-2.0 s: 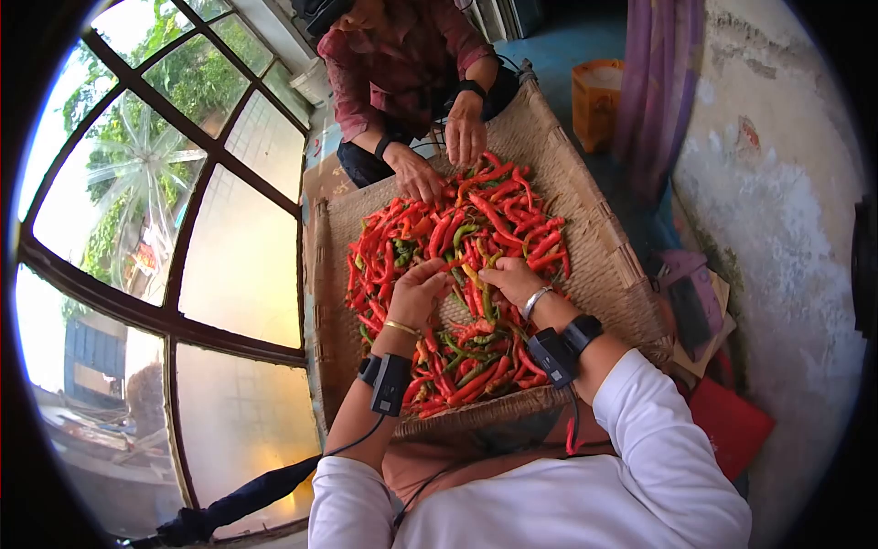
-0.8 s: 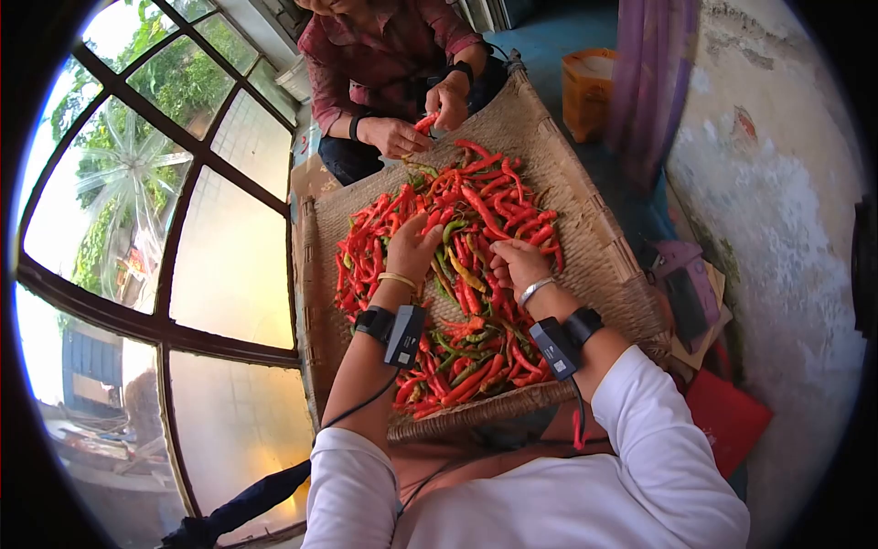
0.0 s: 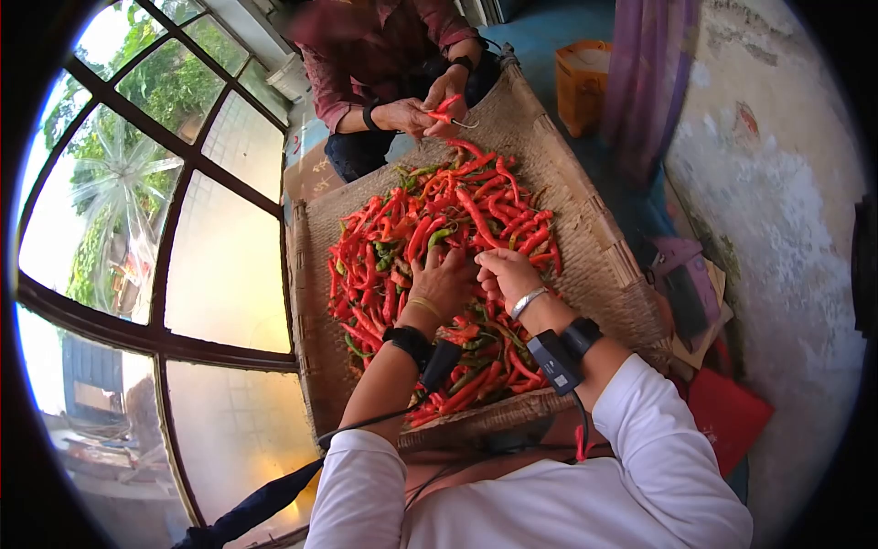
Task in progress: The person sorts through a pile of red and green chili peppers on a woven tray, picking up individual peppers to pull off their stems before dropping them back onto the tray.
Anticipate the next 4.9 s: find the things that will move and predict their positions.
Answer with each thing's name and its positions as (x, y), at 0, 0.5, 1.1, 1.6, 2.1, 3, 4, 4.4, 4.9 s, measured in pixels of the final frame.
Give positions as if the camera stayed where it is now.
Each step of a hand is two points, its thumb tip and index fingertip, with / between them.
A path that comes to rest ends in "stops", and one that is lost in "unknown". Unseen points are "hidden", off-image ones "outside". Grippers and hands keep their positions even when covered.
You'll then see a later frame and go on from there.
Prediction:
left hand: (470, 290)/(472, 268) (454, 334)/(459, 320) (444, 243)/(431, 187) (434, 237)/(427, 209) (448, 269)/(450, 247) (482, 360)/(480, 348) (428, 287)/(441, 296) (442, 293)/(451, 278) (464, 311)/(462, 294)
right hand: (481, 254)/(479, 261) (478, 257)/(477, 265) (475, 261)/(473, 268) (474, 263)/(471, 271) (493, 241)/(490, 246) (458, 310)/(468, 310) (495, 251)/(489, 258) (499, 255)/(494, 262) (466, 300)/(468, 291)

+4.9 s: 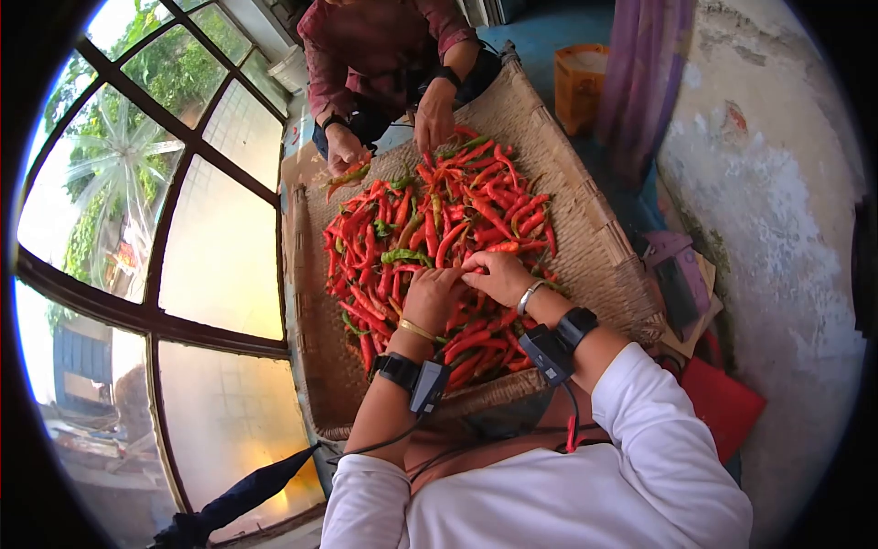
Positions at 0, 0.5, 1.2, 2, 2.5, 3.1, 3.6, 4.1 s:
slender red chili pepper: (464, 273) (446, 245) hidden hidden hidden hidden hidden hidden
orange-red chili pepper: hidden hidden hidden hidden hidden (467, 297) (470, 279) (402, 167)
left hand: (462, 286)/(461, 269) (428, 269)/(428, 265) (457, 303)/(446, 300) (437, 260)/(440, 254) (457, 324)/(454, 307) (463, 315)/(456, 295) (454, 306)/(457, 293) (388, 185)/(371, 175)
right hand: (465, 274)/(467, 267) (483, 240)/(481, 247) (466, 278)/(471, 287) (484, 245)/(481, 257) (461, 309)/(461, 304) (463, 269)/(469, 284) (483, 246)/(477, 258) (495, 238)/(488, 244)

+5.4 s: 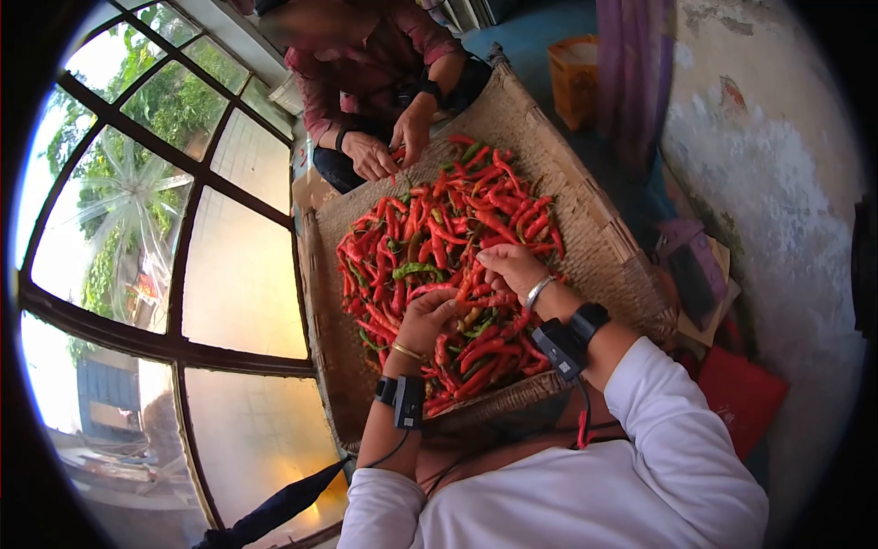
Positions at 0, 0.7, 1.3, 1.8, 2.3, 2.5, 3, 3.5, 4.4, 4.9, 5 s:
red chili pepper: hidden hidden hidden hidden (477, 290) (460, 277) hidden hidden hidden hidden hidden
red chili pepper: hidden hidden hidden hidden hidden hidden hidden hidden (474, 284) (451, 322) hidden
left hand: (453, 300)/(460, 291) (495, 307)/(494, 295) (435, 284)/(437, 281) (443, 293)/(443, 283) (466, 305)/(462, 296) (445, 291)/(448, 289) (482, 294)/(480, 280) (483, 294)/(477, 289) (473, 306)/(463, 290) (436, 343)/(442, 340) (420, 348)/(427, 347)
right hand: (480, 256)/(479, 263) (494, 248)/(492, 254) (488, 254)/(488, 255) (480, 265)/(481, 271) (479, 265)/(481, 270) (485, 249)/(483, 255) (496, 250)/(496, 255) (495, 294)/(492, 284) (478, 275)/(477, 273) (480, 286)/(486, 294) (483, 284)/(488, 294)

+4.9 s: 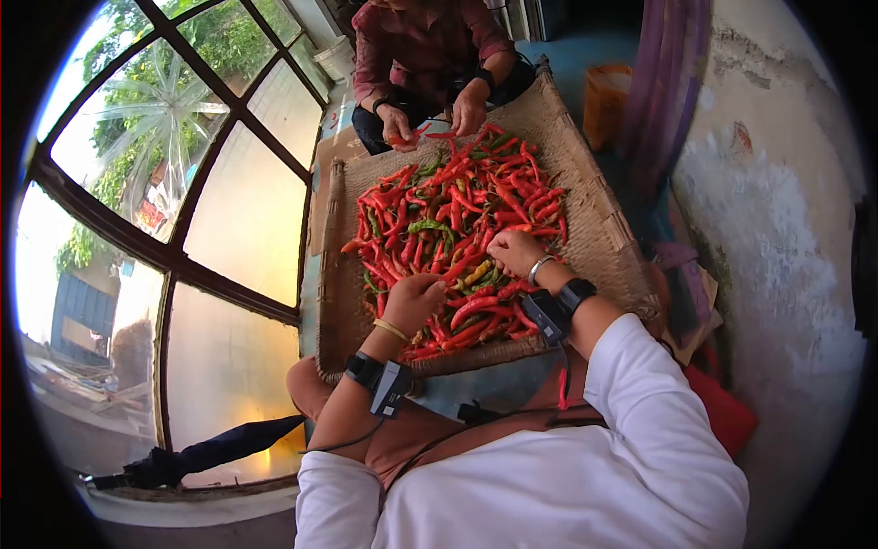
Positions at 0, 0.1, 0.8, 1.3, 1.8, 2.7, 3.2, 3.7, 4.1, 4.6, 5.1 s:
left hand: (443, 283)/(447, 284) (426, 286)/(431, 288) (420, 255)/(426, 249) (408, 298)/(404, 294) (401, 279)/(404, 270) (406, 308)/(410, 309) (403, 284)/(403, 278) (406, 317)/(410, 317) (388, 288)/(391, 289) (407, 274)/(407, 267) (420, 297)/(416, 290)
right hand: (490, 246)/(492, 256) (492, 246)/(494, 257) (436, 270)/(438, 264) (427, 173)/(434, 160) (417, 249)/(418, 243) (395, 281)/(401, 276) (442, 258)/(442, 259) (391, 255)/(392, 253) (393, 274)/(404, 272) (439, 234)/(438, 239) (459, 267)/(459, 256)

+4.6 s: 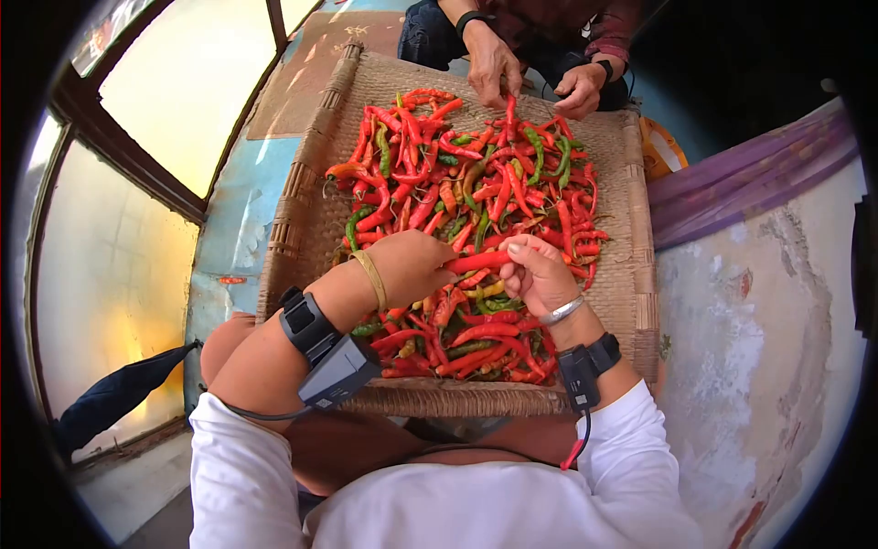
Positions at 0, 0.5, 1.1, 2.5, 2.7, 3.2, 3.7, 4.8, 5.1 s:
thick red chili pepper: hidden hidden hidden hidden hidden hidden hidden (537, 247) (549, 261)
thin green chili pepper: hidden hidden hidden hidden hidden hidden hidden (540, 218) (553, 237)
left hand: (449, 278)/(444, 262) (445, 308)/(438, 293) (483, 332)/(489, 311) (510, 308)/(507, 309) (509, 286)/(511, 293) (522, 141)/(518, 154) (539, 209)/(556, 191) (530, 207)/(530, 198) (546, 236)/(540, 226)
right hand: (515, 245)/(505, 247) (509, 291)/(504, 268) (512, 315)/(505, 305) (515, 313)/(502, 323) (518, 320)/(511, 327) (509, 347)/(505, 343) (519, 348)/(517, 338) (549, 285)/(552, 275) (546, 277)/(548, 272)

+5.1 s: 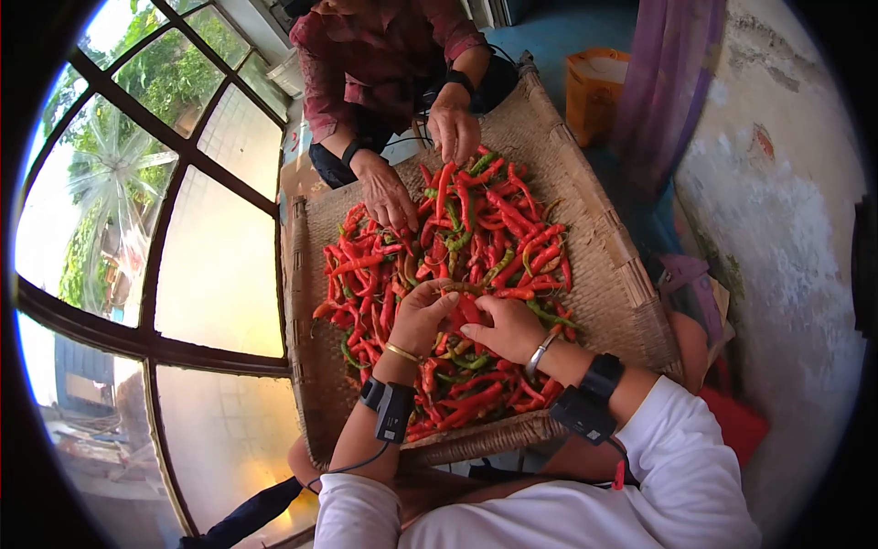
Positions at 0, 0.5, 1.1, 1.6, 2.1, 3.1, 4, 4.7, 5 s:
thick red chili pepper: (468, 310) (470, 295) (423, 266) hidden hidden hidden hidden hidden hidden
curved red chili pepper: hidden hidden hidden hidden hidden (469, 316) (421, 241) hidden hidden
left hand: (452, 292)/(451, 282) (449, 286)/(459, 294) (396, 253)/(402, 263) (471, 321)/(479, 307) (467, 323)/(476, 304) (464, 316)/(464, 307) (372, 231)/(373, 234) (473, 339)/(480, 319) (463, 327)/(461, 315)
right hand: (466, 329)/(479, 317) (472, 310)/(478, 313) (458, 350)/(462, 355) (497, 272)/(493, 281) (486, 287)/(483, 296) (471, 329)/(473, 312) (462, 329)/(461, 324) (486, 297)/(481, 301) (466, 308)/(469, 310)

